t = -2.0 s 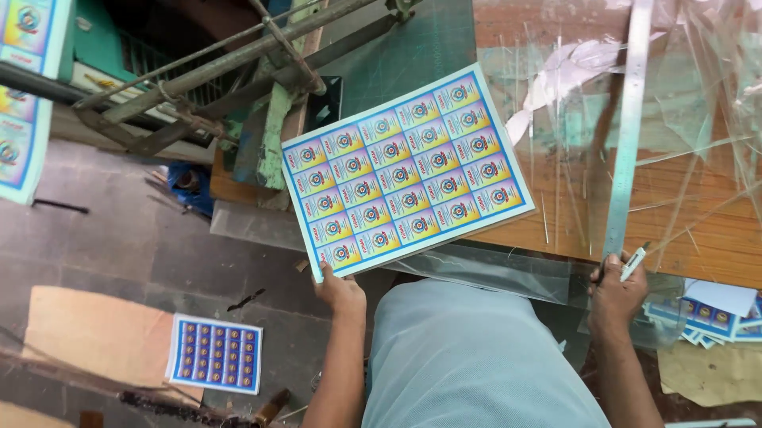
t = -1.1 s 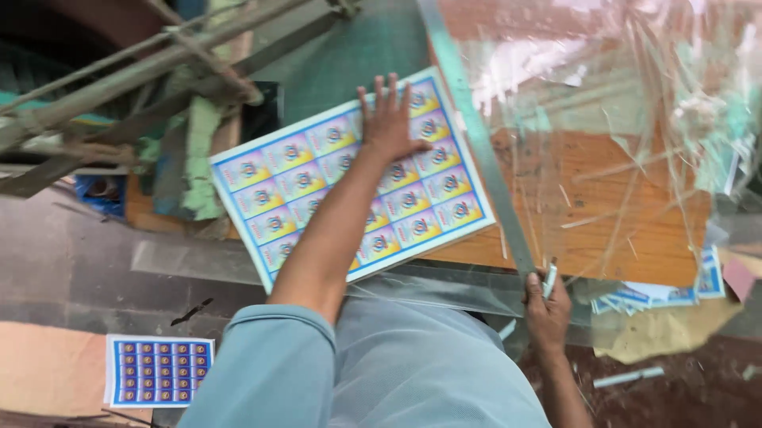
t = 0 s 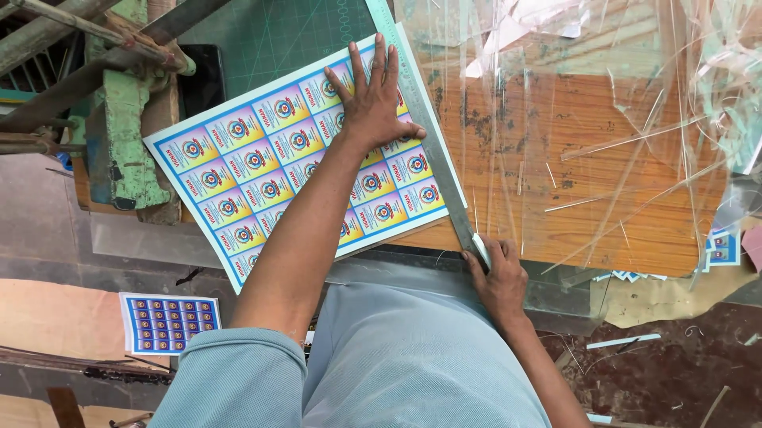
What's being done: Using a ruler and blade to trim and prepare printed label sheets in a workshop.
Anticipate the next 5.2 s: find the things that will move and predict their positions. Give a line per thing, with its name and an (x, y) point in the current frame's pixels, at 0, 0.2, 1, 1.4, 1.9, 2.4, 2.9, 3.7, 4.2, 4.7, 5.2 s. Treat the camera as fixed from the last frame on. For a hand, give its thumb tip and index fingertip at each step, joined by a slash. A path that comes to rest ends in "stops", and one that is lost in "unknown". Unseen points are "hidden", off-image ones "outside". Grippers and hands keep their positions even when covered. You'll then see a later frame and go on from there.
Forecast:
printed label sheet with yellow-purple labels: (312, 160) (312, 160) (325, 193) (334, 166) (350, 166) stops
long steel ruler: (425, 125) (426, 124) (412, 111) (456, 118) (460, 128) (463, 120) (464, 122) (467, 128) (467, 128) (464, 121) (461, 119)
white utility knife: (481, 250) (487, 248) (489, 251) (502, 256) (502, 250) (514, 250) stops
left hand: (423, 141)/(391, 49) (424, 141)/(390, 49) (379, 97)/(365, 87) (408, 61)/(395, 61) (461, 122)/(445, 61) (465, 136)/(435, 56) stops
right hand: (465, 255)/(480, 236) (467, 255)/(488, 237) (475, 256)/(486, 249) (491, 258)/(501, 239) (480, 258)/(504, 230) (494, 252)/(513, 235) (493, 251)/(513, 237) (491, 253)/(513, 240) (493, 253)/(514, 240) (496, 252)/(515, 237) (495, 249)/(515, 233)

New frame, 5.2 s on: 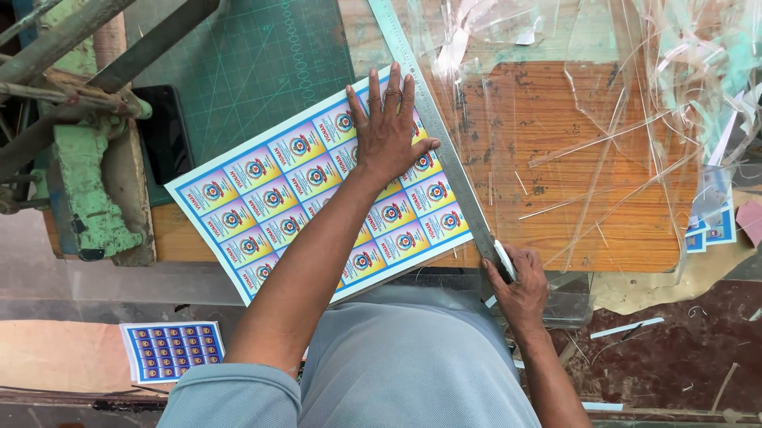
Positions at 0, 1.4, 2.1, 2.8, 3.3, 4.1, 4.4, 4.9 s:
long steel ruler: (437, 134) (434, 121) (433, 116) (434, 116) (439, 129) (433, 117) (429, 114) (433, 120)
white utility knife: (504, 260) (506, 201) (426, 69) (446, 66) (474, 84) (422, 60) (417, 60) hidden
left hand: (440, 148)/(408, 78) (452, 166)/(410, 73) (451, 160)/(410, 70) (448, 160)/(408, 71) (451, 162)/(410, 75) (447, 154)/(406, 66) stops
right hand: (484, 263)/(502, 246) (502, 203)/(499, 190) (429, 84)/(425, 50) (446, 79)/(447, 48) (475, 94)/(478, 63) (426, 77)/(423, 45) (423, 75)/(419, 45) (423, 81)/(419, 50)

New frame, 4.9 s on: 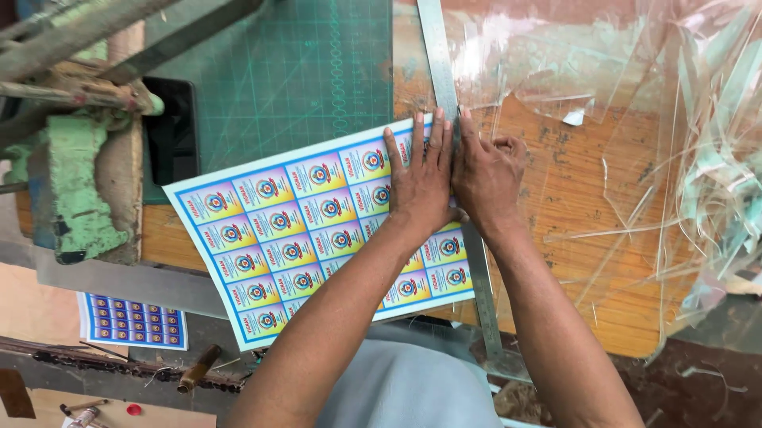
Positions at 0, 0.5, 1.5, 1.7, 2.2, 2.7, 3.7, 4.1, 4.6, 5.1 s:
printed label sheet with yellow-purple labels: (332, 231) (331, 229) (343, 210) (338, 208) (343, 221) (342, 250) (388, 178) (375, 176) (363, 197) (368, 171)
long steel ruler: (461, 184) (459, 182) (471, 184) (469, 185) (462, 179) (482, 171) (569, 185) (482, 169) (457, 166) (462, 183)
white utility knife: hidden hidden hidden hidden (521, 320) (514, 309) (505, 316) stops
left hand: (465, 218)/(446, 119) (461, 209)/(445, 118) (468, 212)/(452, 107) (466, 210)/(452, 108) (416, 176)/(385, 101) (372, 178)/(351, 158) (283, 157)/(284, 159) (277, 158)/(273, 163) (338, 183)/(303, 154) (457, 172)/(454, 76)
right hand: (460, 141)/(464, 108) (471, 196)/(476, 162) (500, 325)/(504, 299) (497, 328)/(503, 304) (510, 329)/(529, 312) (481, 323)/(505, 318) (523, 333)/(549, 312) (473, 313)/(499, 290) (457, 317)/(479, 293) (459, 326)/(481, 302)

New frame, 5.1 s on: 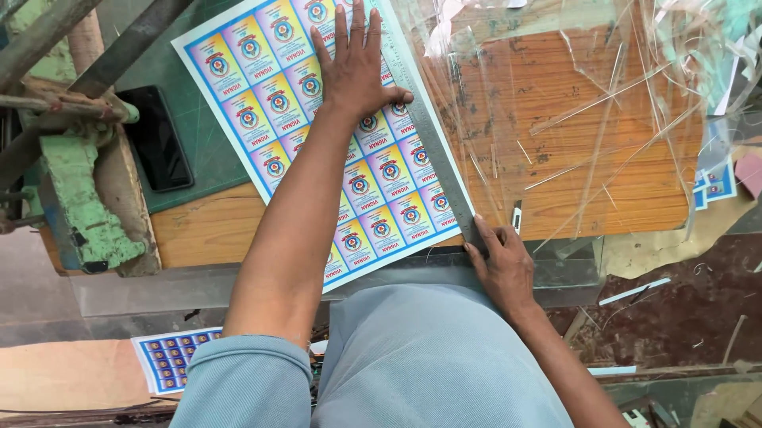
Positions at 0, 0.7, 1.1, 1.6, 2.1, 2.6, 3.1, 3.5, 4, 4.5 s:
left hand: (412, 101)/(373, 12) (411, 108)/(364, 4) (412, 107)/(367, 6) (412, 103)/(368, 4) (406, 107)/(363, 3) (409, 102)/(366, 2) (407, 99)/outside (407, 98)/outside (407, 98)/(362, 1) (408, 95)/(369, 12)
right hand: (468, 248)/(479, 215) (464, 253)/(470, 225) (466, 254)/(473, 225) (466, 254)/(472, 226) (463, 254)/(469, 226) (462, 254)/(469, 227) (460, 250)/(465, 221) (462, 251)/(466, 222) (462, 250)/(466, 221) (460, 246)/(465, 216)

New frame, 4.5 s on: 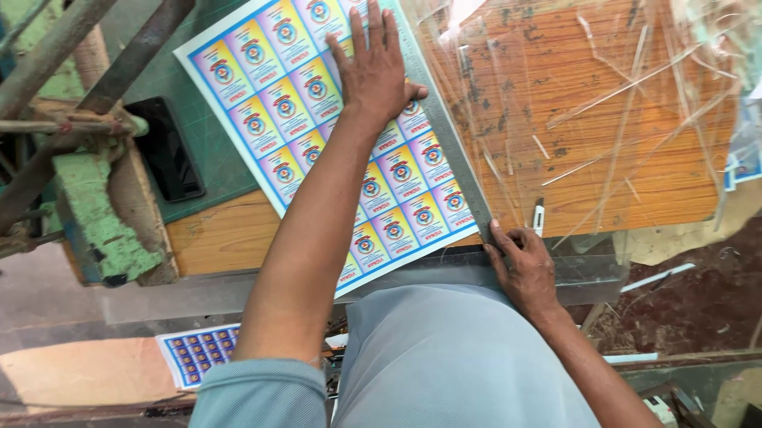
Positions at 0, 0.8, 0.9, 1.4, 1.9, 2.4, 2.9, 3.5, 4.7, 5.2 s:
long steel ruler: (433, 105) (437, 86) (435, 84) (425, 77) (385, 48) (371, 40) (380, 46) (386, 48) (433, 83) (452, 114)
white utility knife: (538, 220) (550, 210) (551, 212) (530, 147) outside outside hidden hidden hidden hidden
left hand: (427, 96)/(383, 12) (444, 117)/(388, 15) (445, 117)/(390, 15) (440, 115)/(385, 11) (434, 115)/(375, 7) (432, 114)/(377, 11) (434, 114)/(381, 12) (432, 115)/(381, 8) (434, 104)/outside (435, 107)/(382, 7)
right hand: (489, 252)/(493, 220) (546, 223)/(570, 214) (546, 223)/(563, 221) (532, 162)/(543, 142) (415, 0)/outside outside outside (395, 10)/outside (509, 233)/(501, 200) (524, 261)/(520, 230)

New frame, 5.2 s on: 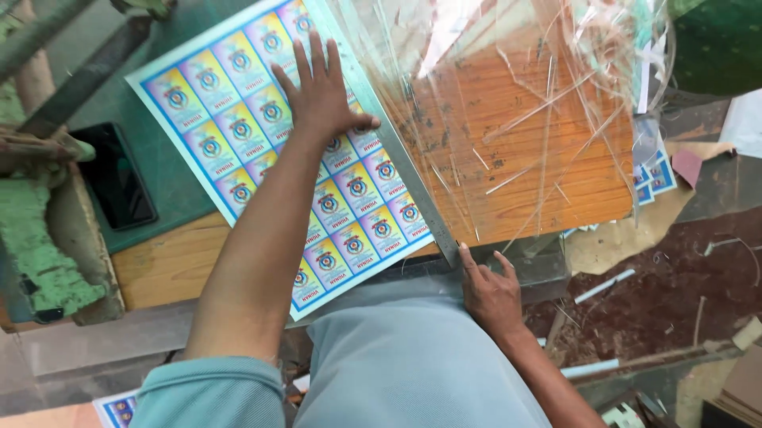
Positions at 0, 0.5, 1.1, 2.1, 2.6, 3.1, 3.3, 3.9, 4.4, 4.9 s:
printed label sheet with yellow-purple labels: (292, 155) (294, 150) (274, 172) hidden hidden (182, 198) (408, 180) outside (693, 238) (613, 175)
long steel ruler: (383, 125) (365, 108) stops
white utility knife: hidden (480, 201) (511, 200) (557, 261) stops
left hand: (376, 131)/(323, 40) (272, 243)/(216, 244) (204, 291)/(210, 266) unknown
right hand: (466, 272)/(460, 242) (436, 235)/(456, 196) (461, 219)/(475, 190) (333, 231)/(313, 191) outside (516, 320)/(496, 256) outside/(558, 348) (713, 413)/(726, 409) (682, 293)/(686, 289) (636, 243)/(642, 231)

